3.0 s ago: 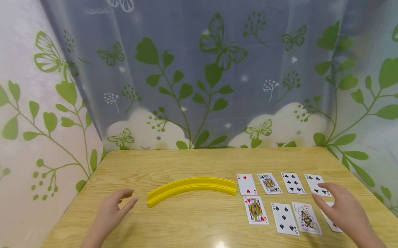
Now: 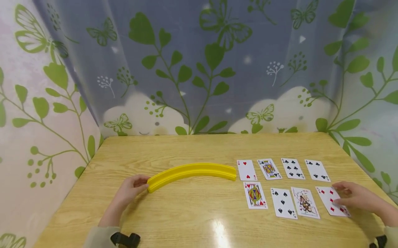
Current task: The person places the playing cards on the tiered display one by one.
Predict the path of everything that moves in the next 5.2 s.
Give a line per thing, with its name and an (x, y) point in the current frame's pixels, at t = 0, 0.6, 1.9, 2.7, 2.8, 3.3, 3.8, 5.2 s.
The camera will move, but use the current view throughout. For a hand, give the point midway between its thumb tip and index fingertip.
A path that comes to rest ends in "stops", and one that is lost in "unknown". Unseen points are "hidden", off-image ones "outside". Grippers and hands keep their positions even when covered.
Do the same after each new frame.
five of diamonds playing card: (332, 201) (332, 201) (337, 201) (334, 192) (332, 190) (308, 181) (285, 173) (239, 166)
right hand: (325, 191) (324, 191) (332, 190) (334, 180) (332, 179) (310, 168) (290, 162) (245, 156)

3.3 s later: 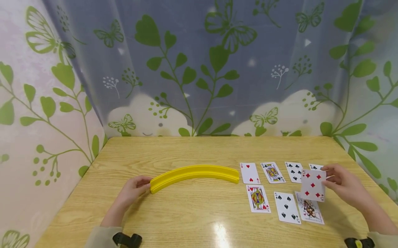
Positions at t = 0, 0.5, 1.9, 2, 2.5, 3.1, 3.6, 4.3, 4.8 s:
five of diamonds playing card: (313, 185) (290, 176) (243, 169) (240, 169) (226, 168) (212, 168) (200, 168) (181, 168) (172, 168)
right hand: (315, 173) (294, 166) (248, 159) (246, 159) (231, 157) (218, 157) (206, 158) (191, 159) (181, 160)

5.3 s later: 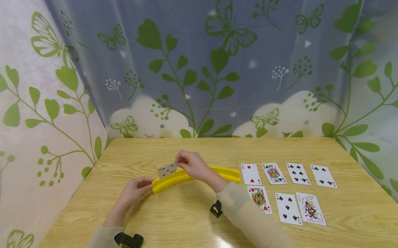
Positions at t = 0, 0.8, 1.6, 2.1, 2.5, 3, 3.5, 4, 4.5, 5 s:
right hand: (177, 161) (176, 163) (174, 162) (172, 160) (172, 160) (174, 161) (182, 162) (189, 166) (197, 170) (210, 172)

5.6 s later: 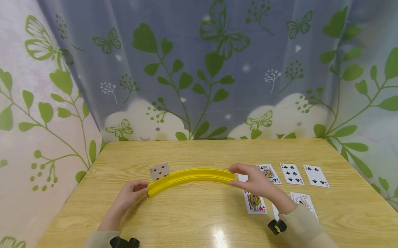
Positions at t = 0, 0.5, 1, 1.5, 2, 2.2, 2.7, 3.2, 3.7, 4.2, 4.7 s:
right hand: (227, 174) (247, 173) (264, 174) (279, 174) (294, 174) (300, 174) (306, 175) (307, 171) (310, 166) (308, 161) (314, 164)

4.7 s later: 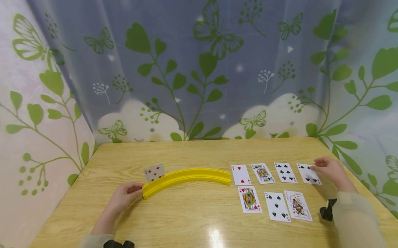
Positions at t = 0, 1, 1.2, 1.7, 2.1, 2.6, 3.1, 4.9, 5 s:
right hand: (306, 162) (304, 167) (303, 167) (303, 168) (302, 170) stops

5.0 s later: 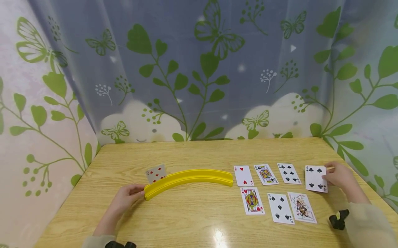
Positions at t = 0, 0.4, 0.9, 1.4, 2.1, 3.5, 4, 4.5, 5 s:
four of clubs playing card: (316, 178) (316, 177) (304, 173) (282, 170) (246, 172) (199, 178) (183, 181) (172, 181) (166, 182)
right hand: (318, 170) (319, 168) (307, 164) (286, 160) (251, 160) (207, 168) (193, 172) (182, 173) (176, 173)

